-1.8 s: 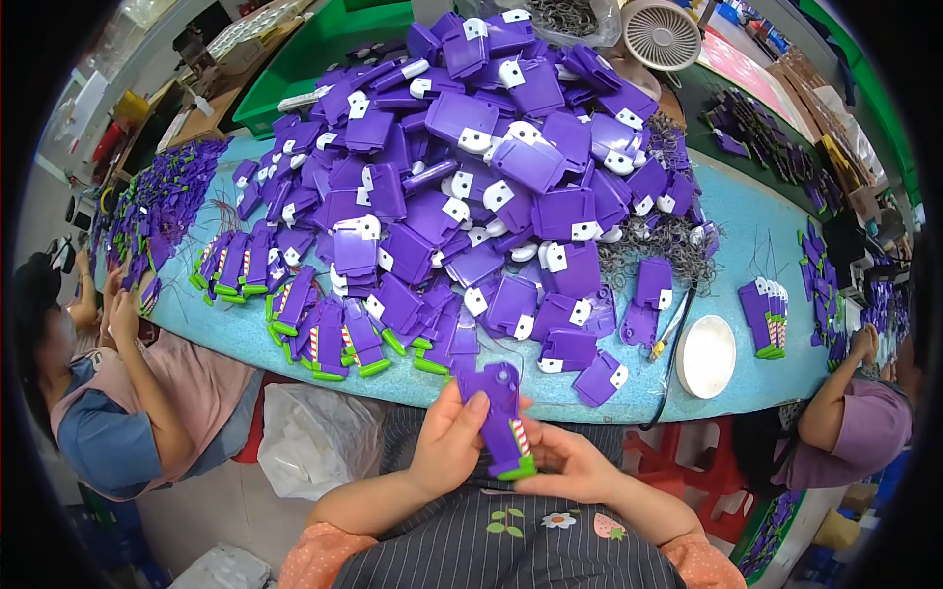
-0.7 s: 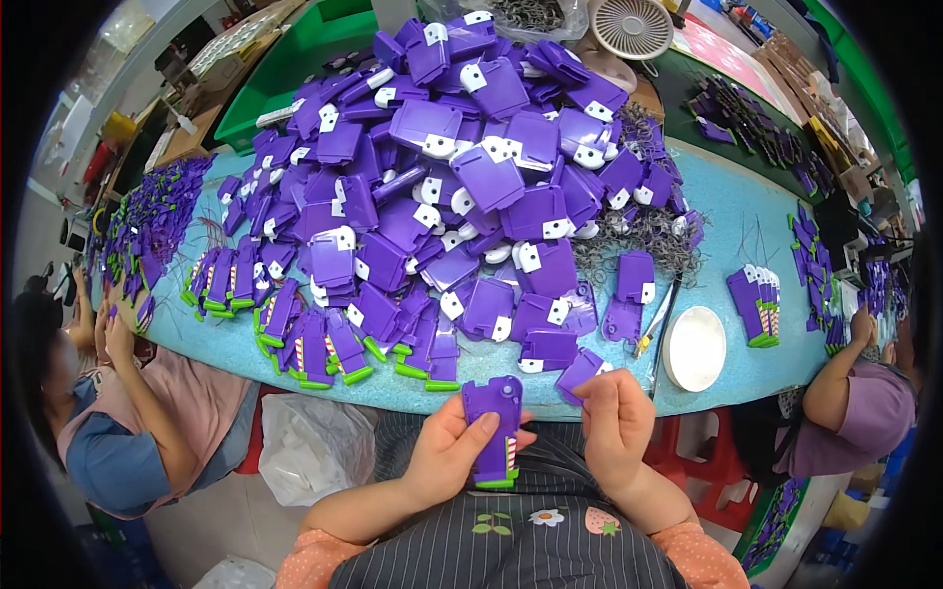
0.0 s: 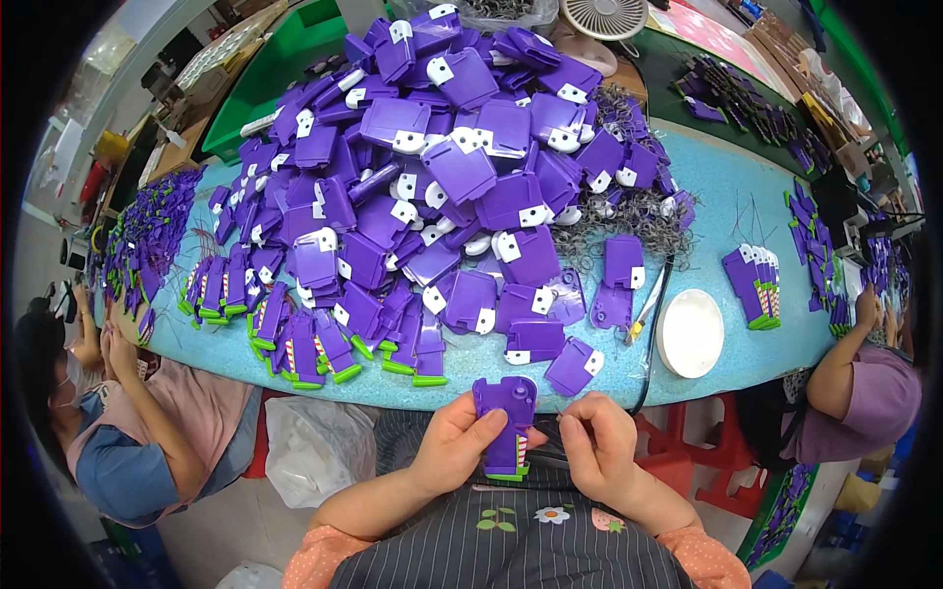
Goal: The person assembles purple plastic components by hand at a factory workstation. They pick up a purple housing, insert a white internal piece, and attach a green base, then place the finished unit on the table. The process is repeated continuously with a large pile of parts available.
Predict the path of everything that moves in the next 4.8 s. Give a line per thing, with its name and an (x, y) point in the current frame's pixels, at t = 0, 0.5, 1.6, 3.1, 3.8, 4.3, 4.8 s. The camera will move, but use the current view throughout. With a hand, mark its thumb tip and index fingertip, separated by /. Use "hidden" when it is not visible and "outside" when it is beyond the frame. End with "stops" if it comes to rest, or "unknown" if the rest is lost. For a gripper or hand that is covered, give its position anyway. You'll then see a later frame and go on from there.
purple striped piece with green base: (507, 446) (507, 449) (519, 457) (531, 456) (537, 460) (539, 467) (509, 479)
purple inner plate: (504, 401) (514, 416) (523, 406) (528, 410) (546, 414) (555, 431) (505, 431)
small metal coil spring: hidden hidden hidden (699, 356) (571, 414) (575, 425) (520, 420)
left hand: (498, 415)/(523, 397) (511, 434)/(525, 408) (519, 428)/(533, 399) (526, 437)/(540, 407) (541, 439)/(557, 403) (543, 453)/(564, 427) (502, 456)/(520, 424)
right hand: (563, 417)/(569, 417) (549, 409)/(558, 413) (541, 425)/(555, 362) (710, 363)/(715, 369) (586, 417)/(585, 417) (590, 428)/(596, 419) (578, 378)/(600, 347)

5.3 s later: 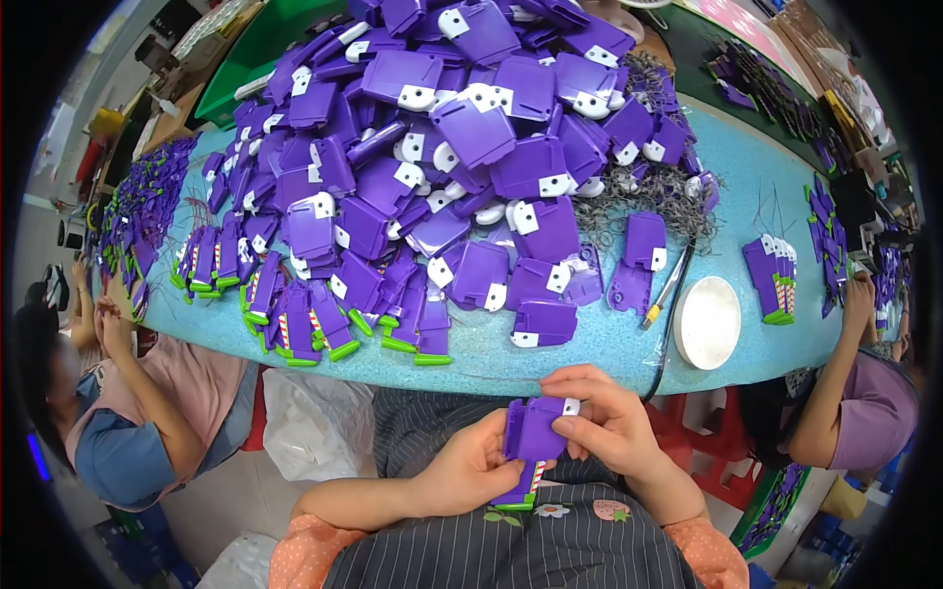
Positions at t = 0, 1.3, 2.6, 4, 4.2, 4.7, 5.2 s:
purple striped piece with green base: (519, 480) (539, 458) (659, 420) (787, 279) (778, 299) stops
purple housing with white corner: (547, 428) (548, 428) (692, 405) (786, 262) (772, 266) stops
purple housing with white corner: (544, 324) (544, 324) (544, 324) (544, 366) (553, 436) (545, 409) (588, 323)
purple inner plate: hidden hidden hidden hidden hidden (515, 389) (378, 336)
left hand: (524, 466)/(544, 417) (545, 445)/(549, 424) (552, 397)/(544, 340) (526, 385)/(542, 342) (543, 449)/(561, 431) (498, 406)/(505, 367) (369, 334)/(382, 308)
right hand: (561, 423)/(548, 396) (551, 440)/(566, 426) (673, 426)/(675, 402) (774, 274)/(794, 270) (596, 453)/(604, 359) (532, 432)/(560, 365) (450, 391)/(454, 351)

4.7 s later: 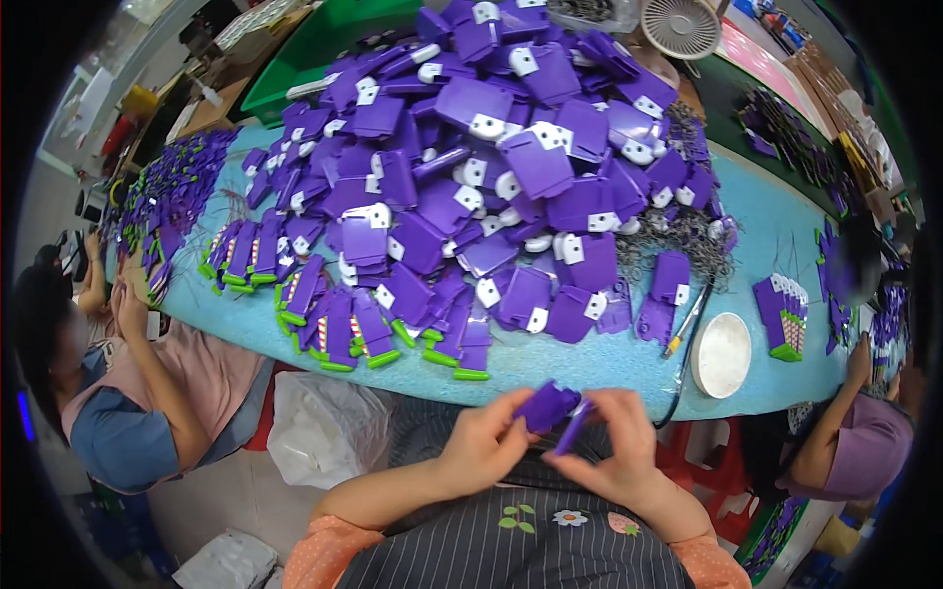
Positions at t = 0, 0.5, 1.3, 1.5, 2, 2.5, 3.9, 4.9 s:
purple housing with white corner: (572, 427) (615, 351) stops
purple inner plate: (544, 408) (421, 348) (510, 368) (511, 378) (527, 429) (531, 406) (554, 414) (554, 423)
purple striped piece with green base: (474, 348) (482, 355) (527, 428) (512, 432) (512, 468) (526, 453) (540, 437) (553, 462)
left hand: (527, 423)/(536, 387) (413, 345)/(425, 321) (496, 379)/(519, 360) (498, 391)/(523, 378) (522, 439)/(537, 424) (530, 421)/(543, 401) (549, 437)/(554, 402) (556, 451)/(574, 420)
right hand: (558, 449)/(591, 386) (479, 406)/(489, 369) (537, 476)/(530, 443) (533, 490)/(523, 452) (606, 387)/(585, 363) (603, 407)/(607, 391) (583, 414)/(591, 371) (645, 343)/(644, 333)

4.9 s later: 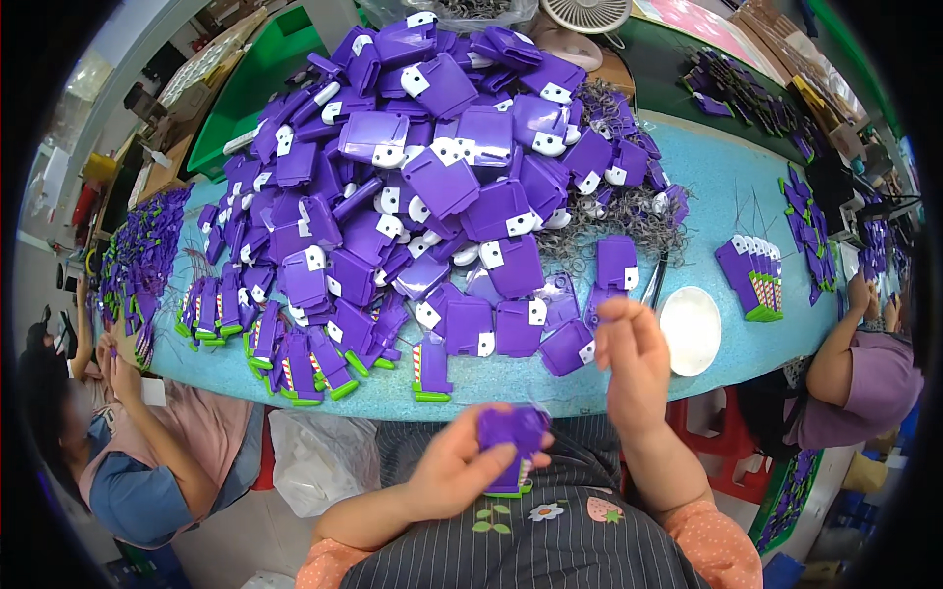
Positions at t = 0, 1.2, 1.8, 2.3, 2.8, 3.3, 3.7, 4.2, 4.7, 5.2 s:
purple inner plate: (511, 428) (478, 411) (559, 351) (559, 349) (573, 348) (576, 347) (569, 346) (597, 379) (573, 343) (545, 308)
purple striped piece with green base: (507, 470) (496, 452) (559, 416) (561, 412) (575, 415) (572, 408) (574, 400) (578, 389) (572, 409) (556, 374)
small metal coil spring: hidden hidden (598, 358) (613, 371) (624, 372) (621, 373) (615, 371) (626, 375) (620, 372) (709, 337)
left hand: (517, 456)/(532, 423) (482, 435)/(492, 403) (555, 371)/(573, 349) (563, 373)/(571, 348) (581, 369)/(585, 349) (578, 375)/(584, 353) (573, 369)/(575, 345) (587, 395)/(591, 366) (579, 363)/(588, 350) (553, 329)/(558, 305)
right hand: (592, 336)/(592, 326) (585, 301)/(587, 299) (614, 372)/(614, 351) (615, 384)/(626, 364) (625, 377)/(641, 361) (622, 376)/(635, 362) (614, 378)/(630, 365) (624, 386)/(640, 368) (625, 383)/(626, 375) (718, 353)/(720, 353)

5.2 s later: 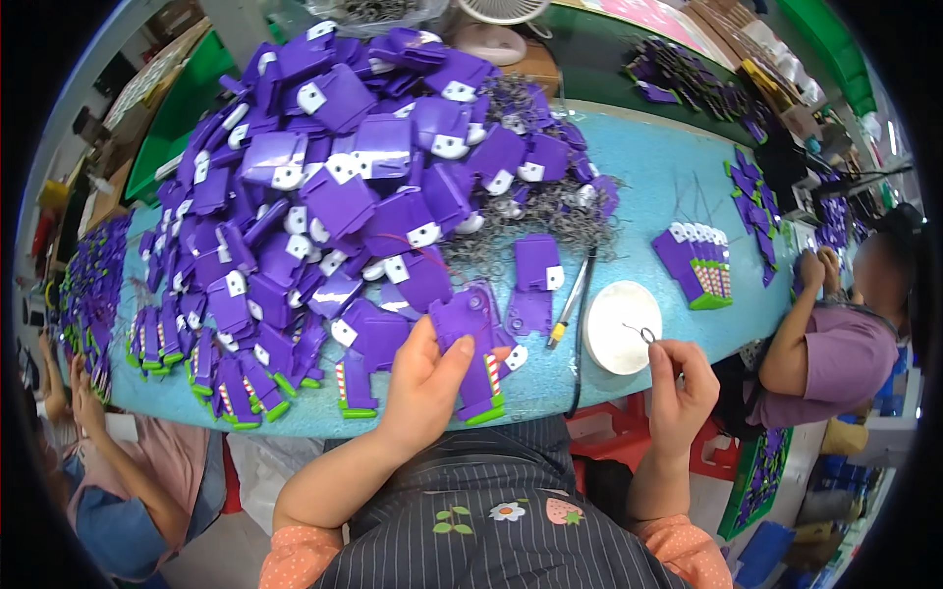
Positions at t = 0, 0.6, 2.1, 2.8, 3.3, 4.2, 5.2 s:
purple housing with white corner: (507, 353) (507, 353) (517, 424) (477, 451) (466, 462) (421, 427) (465, 433)
purple inner plate: (461, 318) (483, 418) (455, 444) hidden hidden hidden hidden
purple striped piece with green base: (479, 384) (483, 467) (459, 497) (472, 500) (464, 495) (474, 452) (492, 451)
small metal coil spring: (645, 334) (628, 391) (468, 429) hidden hidden hidden hidden
left hand: (471, 339)/(476, 313) (480, 447)/(497, 405) (460, 485)/(466, 435) (479, 473)/(484, 448) (462, 483)/(465, 455) (413, 435)/(419, 410) (473, 445)/(466, 426)
right hand: (657, 350)/(659, 350) (632, 391)/(633, 392) (529, 421)/(539, 407) (494, 446)/(499, 403) (483, 467)/(492, 450) (502, 468)/(506, 460) (492, 450)/(492, 439)

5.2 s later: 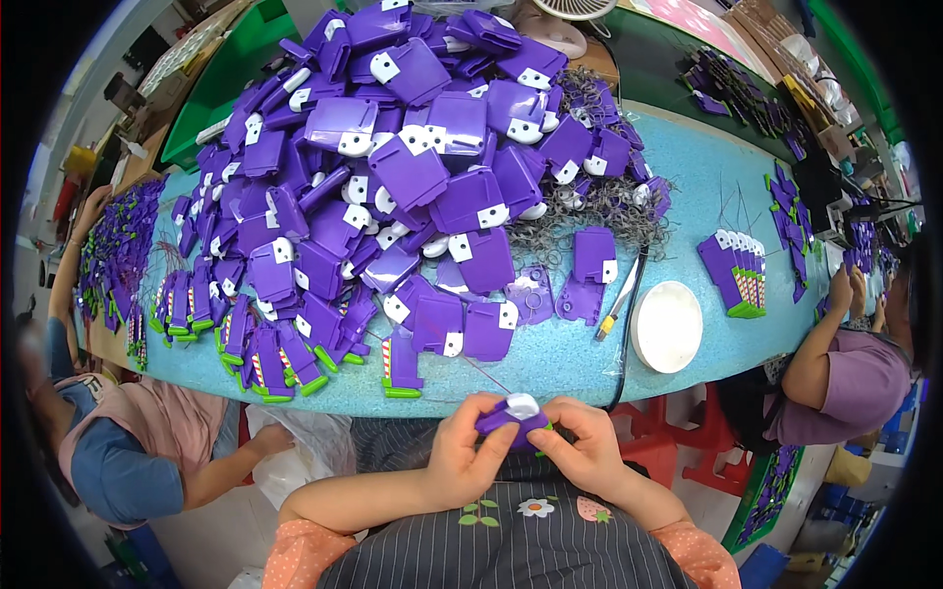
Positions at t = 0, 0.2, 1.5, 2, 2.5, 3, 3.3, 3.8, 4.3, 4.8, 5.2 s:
purple housing with white corner: (511, 418) (579, 401) (735, 258) stops
purple striped piece with green base: (533, 439) (597, 429) (746, 294) stops
purple striped piece with green base: (401, 364) (401, 364) (401, 364) (401, 364) (498, 425) (460, 479) (465, 471) (468, 462) (470, 464) (489, 478) (466, 441)
purple inner plate: hidden hidden (417, 393) (440, 279) (377, 418) (485, 437) (493, 425) (462, 417) (473, 425) (519, 470) (489, 414)
left hand: (518, 431)/(511, 411) (531, 439)/(519, 379) (397, 387)/(403, 388) (418, 268)/(432, 279) (361, 417)/(384, 397) (480, 445)/(495, 427) (485, 431)/(501, 421) (465, 440)/(477, 406) (475, 448)/(484, 414) (495, 481)/(509, 448) (480, 437)/(474, 406)
right hand: (533, 438)/(533, 426) (601, 413)/(605, 388) (539, 402)/(567, 336) (459, 392)/(453, 350) (532, 467)/(522, 435) (539, 379)/(513, 362) (475, 365)/(460, 347) (501, 411)/(500, 394) (502, 414)/(505, 403) (516, 360)/(526, 353) (496, 422)/(488, 399)

